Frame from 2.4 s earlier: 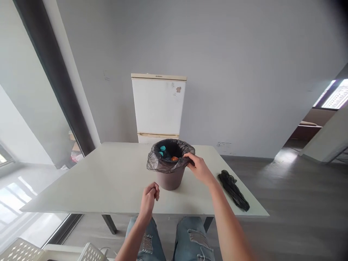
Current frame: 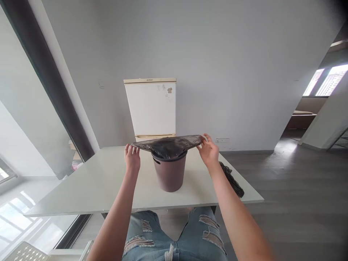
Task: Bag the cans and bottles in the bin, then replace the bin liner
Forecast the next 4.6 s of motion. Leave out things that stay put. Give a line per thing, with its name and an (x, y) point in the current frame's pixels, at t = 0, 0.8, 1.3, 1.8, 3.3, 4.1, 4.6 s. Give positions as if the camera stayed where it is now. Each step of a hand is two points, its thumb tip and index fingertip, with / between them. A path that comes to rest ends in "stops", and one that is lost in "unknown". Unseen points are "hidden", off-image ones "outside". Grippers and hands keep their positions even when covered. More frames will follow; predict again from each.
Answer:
left hand: (132, 145)/(132, 144) (150, 126)/(150, 129) (167, 122)/(167, 126) (171, 128)/(170, 125) unknown
right hand: (205, 141)/(204, 135) (184, 129)/(181, 134) (170, 120)/(170, 126) (171, 129)/(173, 125) (167, 130)/(169, 132) (167, 129)/(166, 133) (172, 128)/(170, 132)

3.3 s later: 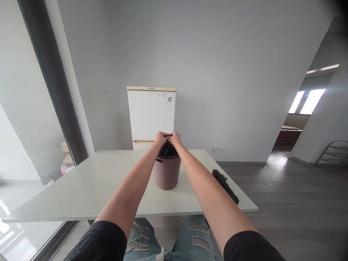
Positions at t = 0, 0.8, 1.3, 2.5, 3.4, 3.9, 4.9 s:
right hand: (166, 136)/(168, 138) (166, 135)/(165, 139) (171, 135)/(169, 138) (169, 134)/(170, 136) (173, 128)/(171, 132) (172, 130)/(172, 131) (167, 137)/(168, 132)

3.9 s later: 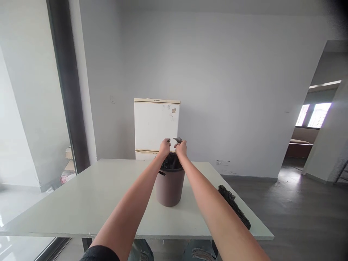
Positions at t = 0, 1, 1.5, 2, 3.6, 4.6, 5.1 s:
filled black trash bag: (171, 161) (170, 161) (172, 162) (170, 162) (170, 160) (175, 145) (210, 167)
left hand: (169, 142)/(170, 140) (169, 146)/(170, 145) (173, 143)/(172, 147) (171, 142)/(170, 146) (161, 150)/(160, 152) (148, 170)/(149, 166) (155, 182)/(155, 188)
right hand: (176, 141)/(176, 143) (171, 149)/(173, 143) (175, 146)/(172, 146) (171, 145)/(170, 148) (183, 154)/(183, 156) (188, 127)/(184, 126) (230, 148)/(226, 147)

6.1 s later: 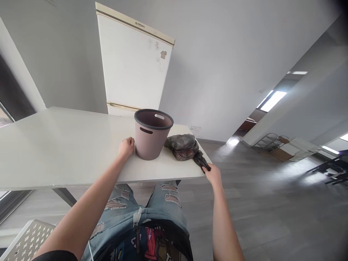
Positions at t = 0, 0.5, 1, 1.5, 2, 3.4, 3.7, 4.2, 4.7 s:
empty black bin liner: (202, 161) (216, 163) (159, 177) (156, 172) (158, 182) (149, 188) (151, 195) (168, 187) (164, 181)
left hand: (132, 140)/(132, 145) (121, 142)/(126, 146) (148, 168)/(148, 171) (139, 175)/(142, 164) (147, 174)/(148, 170) (127, 159)/(125, 148) (143, 163)/(143, 152) (153, 178)/(153, 175) (126, 167)/(131, 173)
right hand: (204, 167)/(206, 168) (220, 175)/(216, 170) (178, 181)/(169, 182) (191, 191)/(199, 188) (179, 178)/(177, 175) (211, 184)/(209, 180) (157, 173)/(152, 171) (177, 154)/(174, 156) (192, 154)/(185, 152)

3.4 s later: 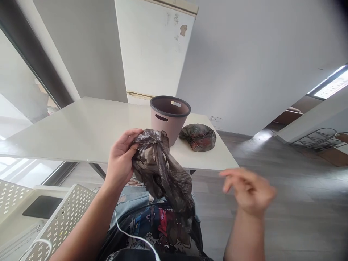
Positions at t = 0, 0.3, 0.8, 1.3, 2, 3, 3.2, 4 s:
empty black bin liner: (162, 173) (164, 179) (182, 175) (178, 168) (172, 164) (157, 175) (156, 178) (176, 164)
left hand: (142, 143)/(140, 132) (157, 148)/(157, 137) (167, 164)/(167, 161) (141, 150)/(146, 157) (141, 148)/(146, 146) (135, 152)/(139, 148) (132, 154)/(137, 148) (168, 170)/(175, 163)
right hand: (232, 178)/(229, 174) (171, 160)/(166, 157) (193, 142)/(190, 145) (211, 144)/(203, 141) (197, 164)/(191, 160) (189, 183)/(186, 183) (200, 215)/(186, 212) (191, 147)/(192, 146)

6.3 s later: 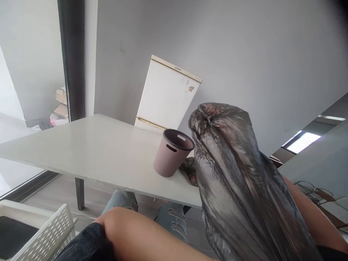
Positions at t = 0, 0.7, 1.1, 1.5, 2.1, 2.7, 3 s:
empty black bin liner: hidden (159, 142) (167, 141) (172, 139) (175, 134) (179, 137) (177, 140)

